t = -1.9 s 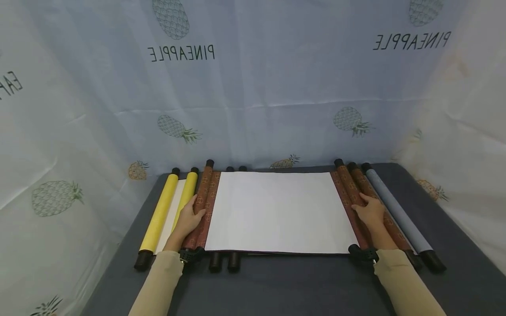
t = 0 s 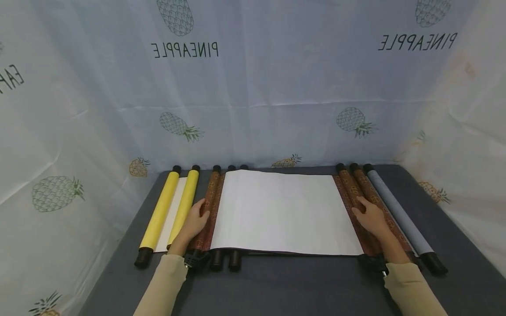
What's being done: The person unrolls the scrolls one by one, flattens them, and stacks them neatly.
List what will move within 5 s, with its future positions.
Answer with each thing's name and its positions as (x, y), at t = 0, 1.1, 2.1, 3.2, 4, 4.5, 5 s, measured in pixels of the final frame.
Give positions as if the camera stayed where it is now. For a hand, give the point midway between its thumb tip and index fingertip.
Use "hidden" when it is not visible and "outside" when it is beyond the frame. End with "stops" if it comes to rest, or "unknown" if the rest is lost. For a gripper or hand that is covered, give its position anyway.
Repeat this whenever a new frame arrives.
yellow scroll: (172, 212) (172, 212) (172, 212) (177, 208) (186, 200) (196, 190) (218, 176)
left hand: (203, 206) (159, 208) (143, 230) (160, 232) (181, 229) (193, 221) (216, 209)
right hand: (358, 204) (260, 222) (182, 242) (169, 248) (187, 231) (206, 226) (229, 214)

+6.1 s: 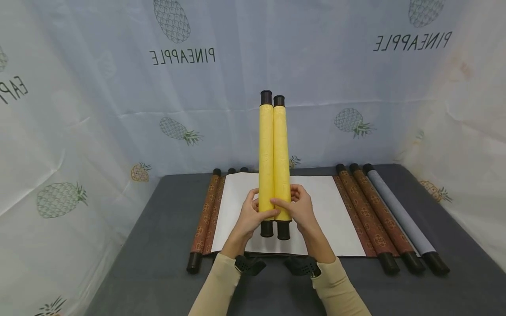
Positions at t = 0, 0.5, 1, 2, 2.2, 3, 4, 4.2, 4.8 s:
left hand: (272, 200) (274, 198) (268, 195) (270, 197) (268, 197) (260, 197) (261, 196) (257, 195) (251, 198)
right hand: (279, 194) (284, 193) (288, 191) (289, 194) (291, 194) (297, 192) (300, 194) stops

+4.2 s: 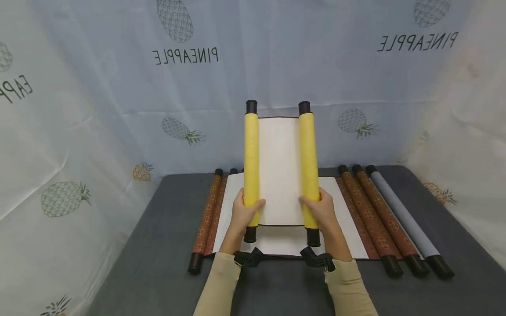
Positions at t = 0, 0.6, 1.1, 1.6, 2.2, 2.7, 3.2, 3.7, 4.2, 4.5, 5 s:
yellow scroll: (280, 170) (278, 172) (278, 174) (278, 175) (279, 176) (277, 177) stops
left hand: (259, 196) (254, 199) (253, 199) (254, 196) (248, 195) (244, 198) (242, 201) (242, 198) (239, 195) (236, 195) (229, 194)
right hand: (305, 195) (306, 195) (309, 194) (307, 194) (317, 195) (316, 196) (321, 195) stops

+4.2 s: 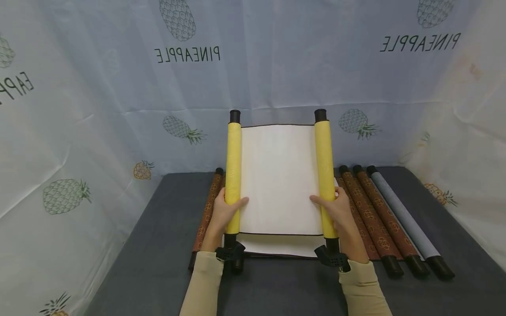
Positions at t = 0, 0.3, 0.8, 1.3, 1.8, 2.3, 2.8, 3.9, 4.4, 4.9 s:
left hand: (240, 194) (236, 194) (230, 193) (228, 190) (232, 194) (227, 195) (223, 196) (220, 195) (217, 197) (213, 191)
right hand: (323, 194) (326, 195) (325, 194) (328, 192) (329, 193) (333, 197) (333, 198) (337, 191) stops

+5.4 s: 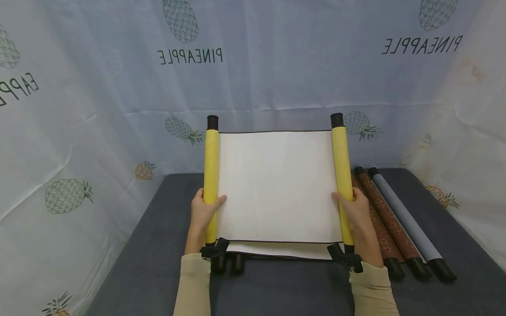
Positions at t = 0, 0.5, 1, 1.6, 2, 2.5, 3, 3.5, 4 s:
left hand: (217, 195) (216, 197) (213, 193) (208, 192) (209, 192) (207, 194) (207, 194) (202, 192) (196, 186)
right hand: (342, 192) (344, 195) (349, 194) (350, 194) (354, 193) (354, 195) (358, 195) (358, 195) (365, 191)

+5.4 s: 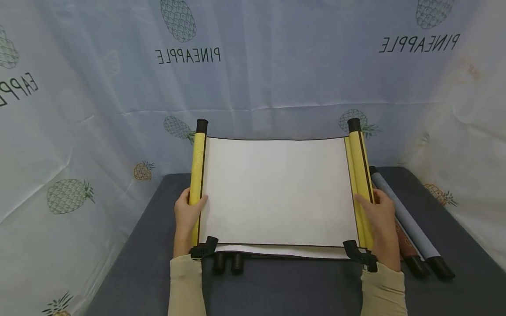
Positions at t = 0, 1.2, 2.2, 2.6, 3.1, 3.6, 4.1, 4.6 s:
yellow scroll: (278, 191) (277, 190) (278, 190) (277, 191) (273, 199) (269, 206) (267, 209) (267, 211)
left hand: (198, 193) (191, 186) (188, 186) (181, 186) (181, 192) (182, 199) (182, 203) (185, 209)
right hand: (366, 194) (374, 192) (377, 190) (375, 191) (366, 197) (355, 203) (353, 206) (351, 207)

